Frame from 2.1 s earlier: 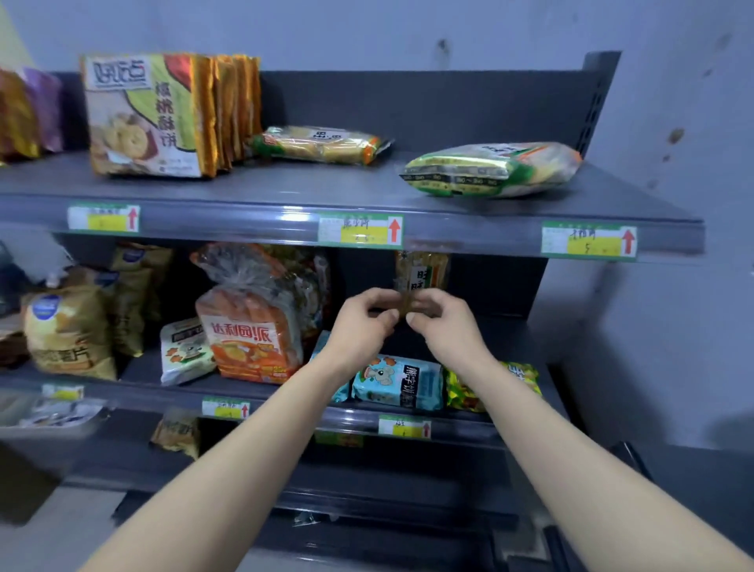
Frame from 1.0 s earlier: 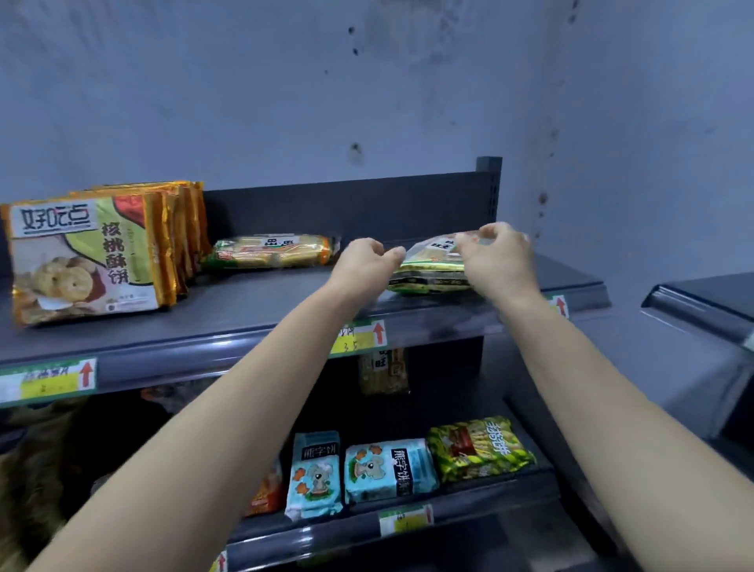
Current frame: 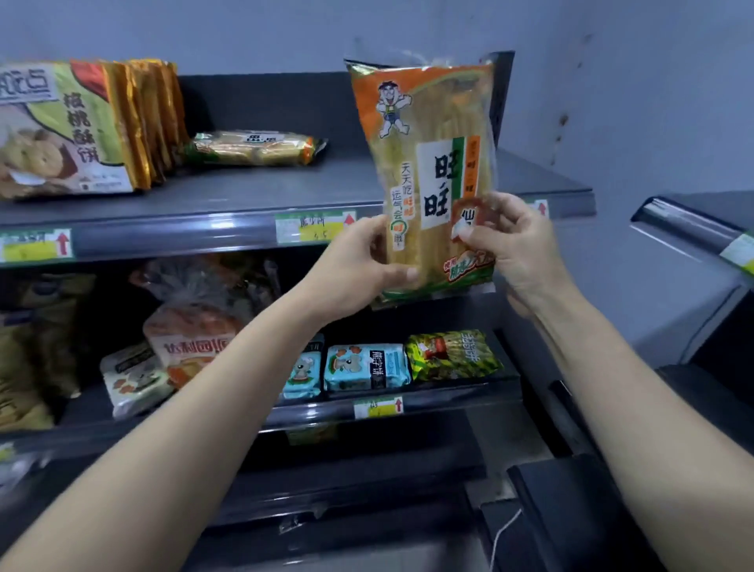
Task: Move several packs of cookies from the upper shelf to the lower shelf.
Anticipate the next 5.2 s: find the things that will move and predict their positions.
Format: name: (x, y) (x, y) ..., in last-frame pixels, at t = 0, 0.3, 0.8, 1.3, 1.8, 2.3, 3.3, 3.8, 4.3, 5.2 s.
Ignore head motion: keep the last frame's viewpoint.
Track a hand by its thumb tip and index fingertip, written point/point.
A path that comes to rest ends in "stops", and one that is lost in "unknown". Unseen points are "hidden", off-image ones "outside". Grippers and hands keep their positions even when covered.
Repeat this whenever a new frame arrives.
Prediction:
orange-trimmed Want Want rice cracker pack: (429, 183) (410, 298) (409, 341) (381, 282) (373, 286) (372, 281) stops
orange-trimmed Want Want rice cracker pack: (253, 149) (253, 149) (253, 149) (253, 149) (253, 149) (253, 149) (253, 149) (253, 149) (253, 149) (268, 146)
left hand: (417, 275)/(420, 245) (402, 360)/(406, 342) (395, 372)/(372, 361) (351, 311)/(352, 295) (359, 313)/(353, 299) (361, 312)/(350, 295) (365, 314)/(352, 295) (375, 321)/(370, 303) (390, 317)/(393, 289) (252, 146)/(251, 129)
right hand: (456, 231)/(467, 200) (442, 332)/(456, 312) (432, 366)/(437, 352) (402, 305)/(397, 296) (389, 311)/(387, 300) (378, 305)/(383, 289) (386, 313)/(390, 295) (388, 325)/(386, 307) (405, 316)/(396, 290) (304, 139)/(301, 119)

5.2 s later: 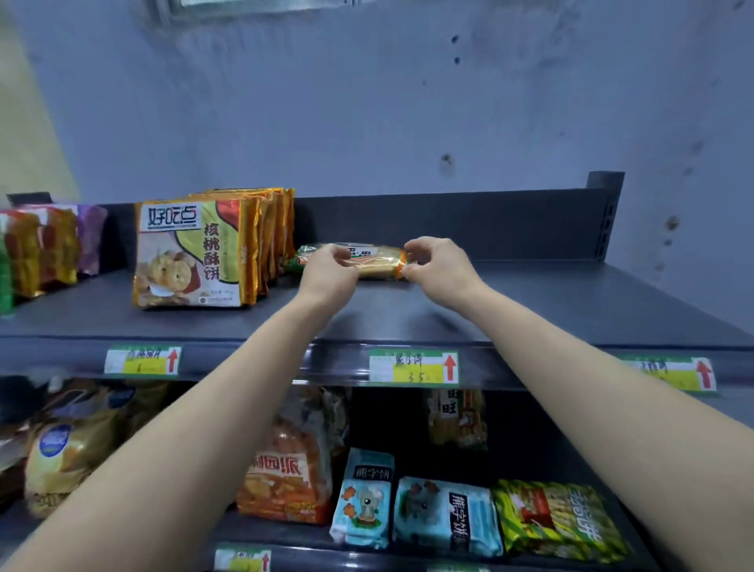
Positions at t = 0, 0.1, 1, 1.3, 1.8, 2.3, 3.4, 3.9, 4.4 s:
orange-trimmed Want Want rice cracker pack: (363, 261) (360, 260) (366, 266) (368, 267) (386, 272) (392, 275) (449, 236) (533, 488) (495, 554)
left hand: (353, 272)/(353, 255) (353, 276)/(352, 258) (337, 274)/(346, 250) (333, 284)/(352, 263) (352, 254)/(357, 273) (372, 266)/(354, 282) (435, 274)/(390, 253) outside/(476, 544) outside
right hand: (404, 268)/(402, 246) (398, 266)/(394, 247) (391, 261)/(402, 263) (426, 269)/(412, 262) (402, 247)/(424, 260) (389, 268)/(404, 268) (499, 284)/(498, 237) outside/(613, 505) outside/(531, 546)

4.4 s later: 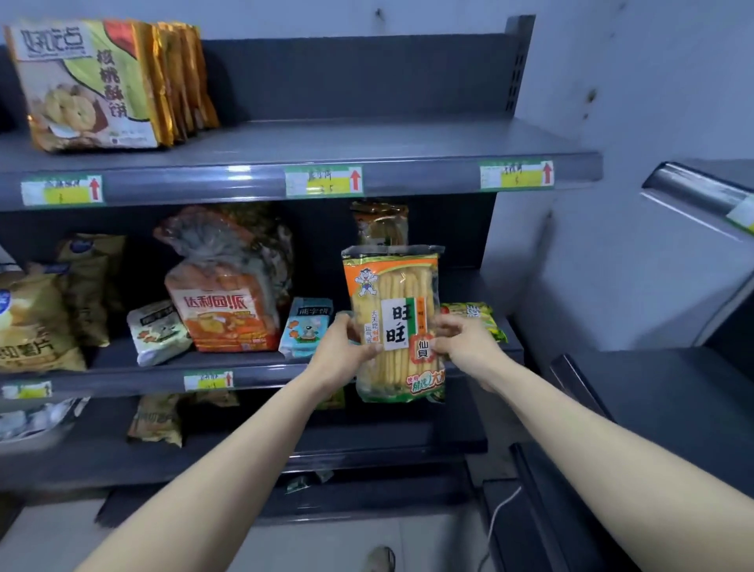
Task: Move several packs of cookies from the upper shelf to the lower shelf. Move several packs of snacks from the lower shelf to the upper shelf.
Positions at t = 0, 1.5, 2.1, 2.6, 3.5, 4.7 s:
orange-trimmed Want Want rice cracker pack: (396, 324) (378, 259) stops
left hand: (381, 340)/(360, 336) (364, 276)/(362, 267) (364, 277)/(359, 262) (357, 278)/(350, 269) (347, 331)/(344, 318) (360, 305)/(363, 305)
right hand: (432, 346)/(425, 322) (391, 289)/(393, 280) (392, 292)/(402, 284) (393, 287)/(393, 275) (385, 342)/(396, 320) (373, 338)/(375, 341)

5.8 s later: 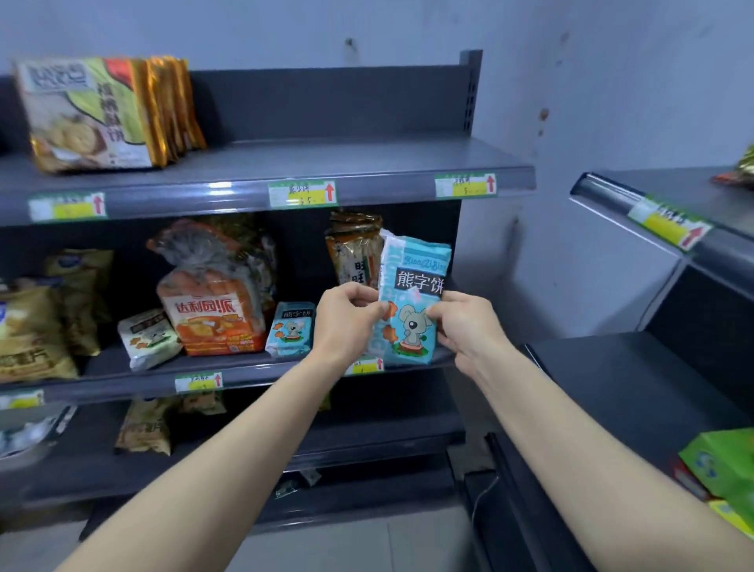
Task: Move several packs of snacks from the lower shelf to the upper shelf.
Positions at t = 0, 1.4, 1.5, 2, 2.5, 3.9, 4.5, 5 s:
blue bear biscuit pack: (411, 300) (441, 57) (432, 60) (365, 59) (305, 45) (278, 86) (260, 79) (249, 145)
left hand: (387, 301)/(383, 304) (426, 87)/(418, 87) (420, 90)/(412, 90) (361, 90)/(355, 87) (297, 78)/(294, 73) (277, 116)/(282, 107) (273, 103)/(274, 86) (294, 143)/(300, 126)
right hand: (429, 311)/(417, 299) (468, 86)/(458, 60) (460, 88)/(452, 62) (397, 87)/(387, 63) (331, 78)/(318, 51) (305, 114)/(290, 95) (299, 102)/(306, 87) (310, 152)/(304, 133)

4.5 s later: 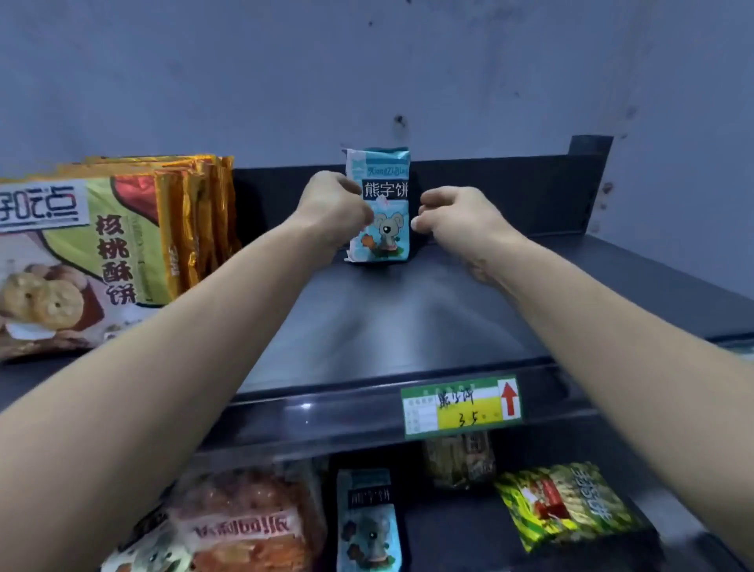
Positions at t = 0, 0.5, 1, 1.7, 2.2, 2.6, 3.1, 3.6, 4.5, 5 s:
blue bear biscuit pack: (378, 205) (360, 169) stops
blue bear biscuit pack: (368, 521) (368, 521) (368, 521) (370, 522) (398, 548) outside (456, 533) (437, 241) (392, 221) (388, 223)
left hand: (371, 224)/(369, 199) (529, 382)/(541, 343) outside/(386, 541) (356, 538)/(344, 528) outside/(363, 565) outside outside (465, 297)/(460, 257) (376, 245)/(393, 205) (380, 238)/(382, 195)
right hand: (415, 224)/(417, 198) (555, 390)/(522, 339) outside/(433, 538) (383, 541)/(380, 538) outside outside outside (528, 297)/(517, 248) (422, 245)/(416, 225) (437, 251)/(434, 218)

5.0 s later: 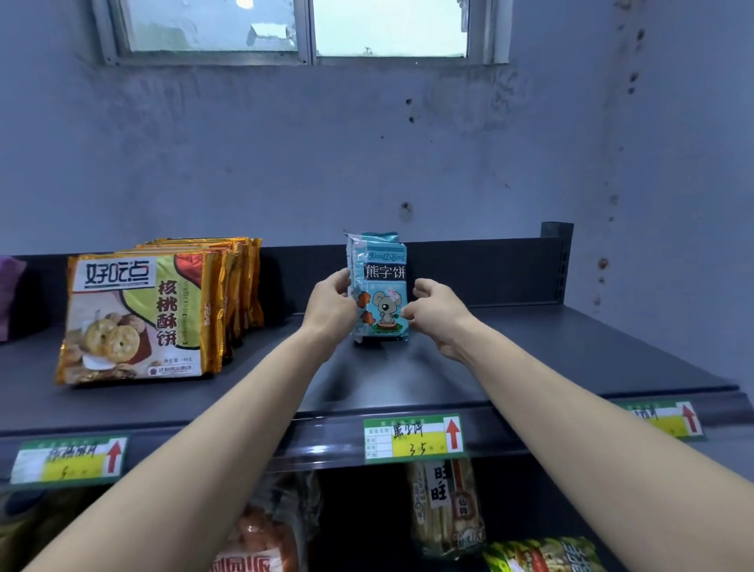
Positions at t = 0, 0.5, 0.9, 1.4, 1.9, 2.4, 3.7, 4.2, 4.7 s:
pale green bear biscuit pack: outside outside outside outside outside outside outside (65, 547) (362, 299)
left hand: (361, 302)/(365, 270) (395, 372)/(414, 346) outside outside outside outside outside outside (326, 318)/(332, 289)
right hand: (407, 313)/(409, 288) (438, 367)/(423, 336) outside/(374, 529) outside outside outside outside outside (379, 314)/(374, 285)

